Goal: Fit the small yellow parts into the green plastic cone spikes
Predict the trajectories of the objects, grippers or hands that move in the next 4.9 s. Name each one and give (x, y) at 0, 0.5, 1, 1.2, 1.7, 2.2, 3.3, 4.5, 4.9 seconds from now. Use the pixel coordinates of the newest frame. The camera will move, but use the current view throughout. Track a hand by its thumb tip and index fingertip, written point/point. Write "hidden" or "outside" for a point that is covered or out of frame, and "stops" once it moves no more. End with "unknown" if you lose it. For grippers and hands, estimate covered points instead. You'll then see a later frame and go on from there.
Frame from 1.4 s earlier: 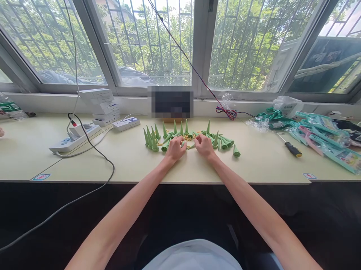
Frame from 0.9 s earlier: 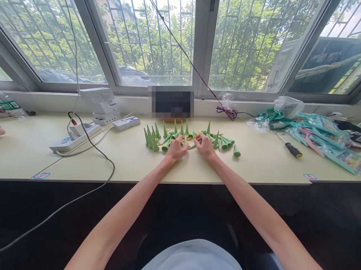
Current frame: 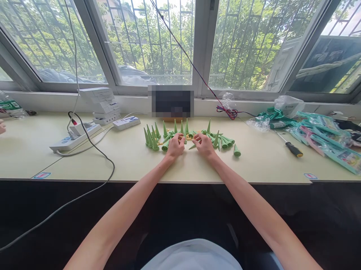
left hand: (185, 137)/(185, 136) (186, 138)/(186, 136) (190, 139)/(188, 140) (190, 139)/(187, 141) (190, 138)/(185, 139) (191, 139)/(188, 142) stops

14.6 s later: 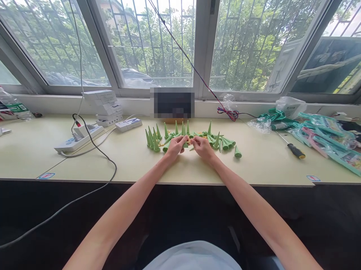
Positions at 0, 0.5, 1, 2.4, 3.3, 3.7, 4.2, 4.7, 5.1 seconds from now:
green plastic cone: hidden hidden hidden (171, 144) (171, 144) (171, 144) (171, 144) (174, 141) (176, 139)
left hand: (189, 136)/(189, 142) (190, 138)/(187, 144) (194, 144)/(191, 142) unknown
right hand: (190, 139)/(192, 146) (192, 136)/(195, 142) (196, 134)/(196, 140) (194, 135)/(196, 145) stops

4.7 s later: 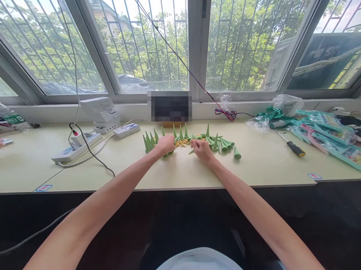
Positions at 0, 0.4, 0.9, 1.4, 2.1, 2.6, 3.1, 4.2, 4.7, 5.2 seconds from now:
green plastic cone: (172, 145) (174, 142) (177, 139) (189, 143) (180, 138) (176, 137) (176, 136) (180, 137) stops
left hand: (174, 147)/(172, 146) (175, 150)/(174, 147) (181, 142)/(176, 139) (187, 143)/(187, 146) (185, 144)/(182, 143) (181, 141)/(178, 142) (183, 141)/(179, 143) (185, 143)/(183, 144) (183, 142)/(185, 141) (182, 142)/(184, 142)
right hand: (190, 140)/(193, 150) (190, 140)/(193, 150) (190, 141)/(193, 150) (191, 143)/(190, 147) (189, 146)/(188, 147) (183, 145)/(182, 145) (183, 147)/(183, 151) (187, 149)/(184, 148) (186, 149)/(184, 148) (185, 145)/(183, 146)

